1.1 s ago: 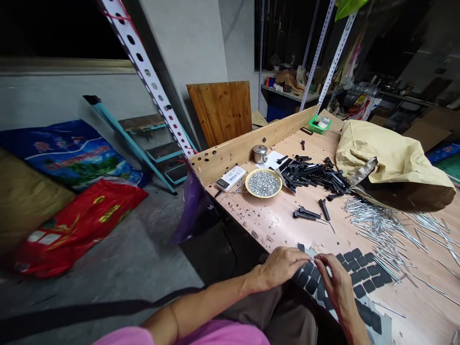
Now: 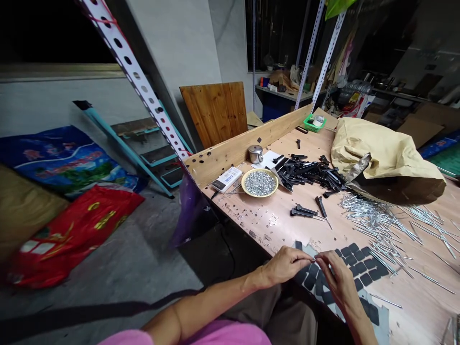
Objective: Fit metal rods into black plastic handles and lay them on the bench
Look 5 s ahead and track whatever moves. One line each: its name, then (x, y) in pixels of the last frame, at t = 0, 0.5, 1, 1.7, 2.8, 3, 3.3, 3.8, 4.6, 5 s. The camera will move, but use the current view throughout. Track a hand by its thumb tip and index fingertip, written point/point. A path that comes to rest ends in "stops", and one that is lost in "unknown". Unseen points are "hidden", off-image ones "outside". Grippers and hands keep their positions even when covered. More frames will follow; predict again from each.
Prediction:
black plastic handle with metal rod: (295, 264) (307, 268) (368, 281) hidden hidden hidden hidden hidden hidden hidden
black plastic handle with metal rod: (302, 214) (302, 214) (302, 214) (302, 216) (305, 238) (279, 251) (253, 241) (262, 239) (288, 258) (293, 263)
left hand: (309, 261)/(317, 261) (320, 254)/(318, 252) (327, 259)/(321, 245) (307, 223)/(309, 219) (314, 224)/(312, 229) (296, 231)/(290, 237) (265, 225)/(268, 223) (276, 223)/(280, 223) (309, 255)/(312, 250) (311, 267)/(316, 270)
right hand: (318, 260)/(314, 261) (320, 258)/(314, 262) (360, 268)/(354, 268) (358, 264)/(348, 266) unknown

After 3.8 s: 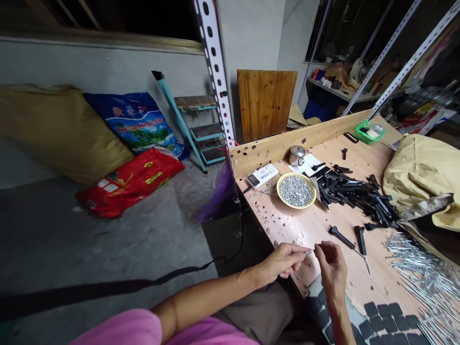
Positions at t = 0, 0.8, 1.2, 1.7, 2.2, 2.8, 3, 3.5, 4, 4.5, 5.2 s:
black plastic handle with metal rod: (289, 265) (324, 314) (331, 325) (321, 315) (330, 329) outside outside outside hidden hidden hidden
black plastic handle with metal rod: (343, 238) (343, 238) (343, 238) (343, 238) (343, 238) (343, 238) (343, 238) (343, 238) (335, 242) (331, 246) (347, 273)
left hand: (311, 255)/(312, 252) (351, 320)/(348, 306) (351, 337)/(353, 339) (346, 333)/(344, 328) (355, 329)/(358, 332) (398, 337)/(382, 321) (388, 327)/(371, 303) (355, 279)/(353, 265) (345, 256)/(353, 253) (346, 254)/(345, 257) (369, 276)/(369, 281)
right hand: (317, 246)/(320, 245) (354, 316)/(349, 307) outside/(355, 340) outside/(355, 340) (379, 330)/(361, 340) (369, 329)/(354, 311) outside/(388, 336) outside/(377, 340) (391, 343)/(381, 344) (401, 342)/outside outside

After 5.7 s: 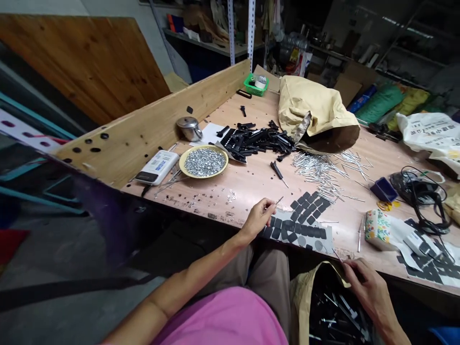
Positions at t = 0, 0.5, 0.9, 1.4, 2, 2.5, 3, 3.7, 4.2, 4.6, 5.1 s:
black plastic handle with metal rod: (268, 213) (231, 232) (203, 224) (213, 216) (230, 220) (235, 224) (240, 224) (255, 207) (234, 210) (233, 213) (260, 220)
left hand: (275, 204)/(272, 207) (243, 215)/(244, 217) (218, 203)/(221, 209) (226, 195)/(236, 198) (244, 204)/(253, 201) (251, 215)/(261, 212) (257, 215)/(265, 213) (267, 191)/(272, 196) (248, 192)/(253, 193) (247, 196)/(253, 199) (277, 209)/(283, 213)

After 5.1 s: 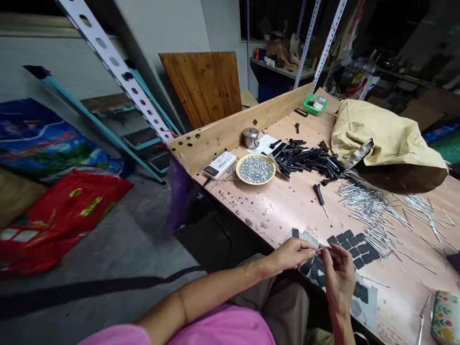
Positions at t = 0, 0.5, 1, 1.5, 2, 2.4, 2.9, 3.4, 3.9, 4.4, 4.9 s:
black plastic handle with metal rod: (298, 255) (307, 250) (307, 248) (307, 247) (310, 252) (305, 246) (306, 249) (305, 244) (303, 244) (300, 237) (303, 241)
left hand: (321, 251)/(323, 255) (329, 249)/(331, 249) (327, 247)/(330, 243) (326, 247)/(332, 243) (333, 256)/(334, 261) (329, 252)/(332, 254) (329, 254)/(333, 254) (327, 249)/(330, 248) (319, 244)/(327, 242) (320, 237)/(323, 238) (323, 247)/(326, 248)
right hand: (325, 249)/(330, 246) (332, 250)/(337, 248) (332, 250)/(327, 244) (335, 247)/(331, 243) (339, 257)/(332, 256) (341, 254)/(335, 257) (338, 255)/(333, 254) (339, 248)/(332, 256) (333, 238)/(328, 251) (330, 237)/(322, 234) (332, 248)/(327, 251)

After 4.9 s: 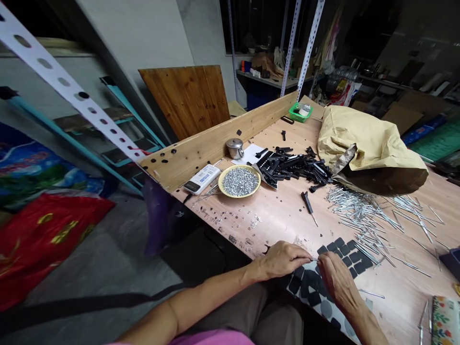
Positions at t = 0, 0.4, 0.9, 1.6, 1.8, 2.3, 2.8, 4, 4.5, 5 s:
black plastic handle with metal rod: (289, 255) (287, 255) (293, 272) (293, 261) (292, 263) (313, 275) (380, 290) (361, 277) hidden hidden
black plastic handle with metal rod: (308, 203) (308, 203) (308, 203) (308, 203) (308, 203) (308, 203) (308, 203) (308, 203) (302, 210) (296, 264)
left hand: (309, 261)/(313, 261) (309, 266)/(309, 263) (317, 273)/(312, 290) (311, 259)/(314, 268) (314, 265)/(316, 271) (327, 253)/(323, 252) (320, 254)/(316, 242) (312, 229)/(322, 225) (311, 220)/(313, 226) (315, 255)/(325, 255)
right hand: (319, 261)/(314, 264) (318, 268)/(314, 272) (320, 277)/(315, 281) (326, 262)/(318, 260) (324, 262)/(320, 271) (319, 263)/(313, 259) (368, 272)/(364, 274) (351, 262)/(350, 268) (357, 309)/(355, 307) unknown

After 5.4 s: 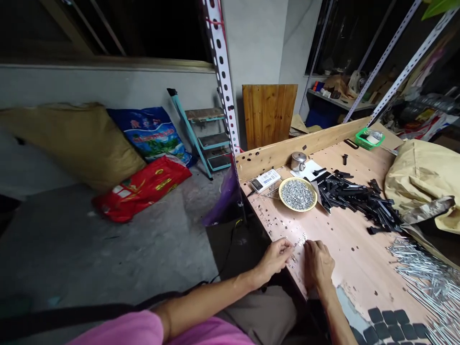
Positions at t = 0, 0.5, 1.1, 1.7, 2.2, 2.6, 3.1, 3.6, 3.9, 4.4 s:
black plastic handle with metal rod: (277, 261) (289, 258) (302, 269) (309, 281) (313, 290) (314, 292) (319, 299) (348, 324) outside outside
left hand: (298, 246)/(293, 250) (309, 247)/(309, 250) (326, 267)/(326, 267) (327, 290)/(334, 294) (334, 303)/(336, 308) (339, 303)/(341, 310) (344, 306)/(344, 313) (371, 301)/(359, 297) (384, 317)/(373, 315) (361, 303)/(351, 279)
right hand: (309, 243)/(305, 244) (320, 240)/(316, 245) (329, 266)/(326, 266) (339, 298)/(334, 293) (343, 311)/(334, 301) (348, 295)/(342, 324) (351, 303)/(345, 313) (354, 310)/(343, 304) (372, 334)/(359, 323) outside

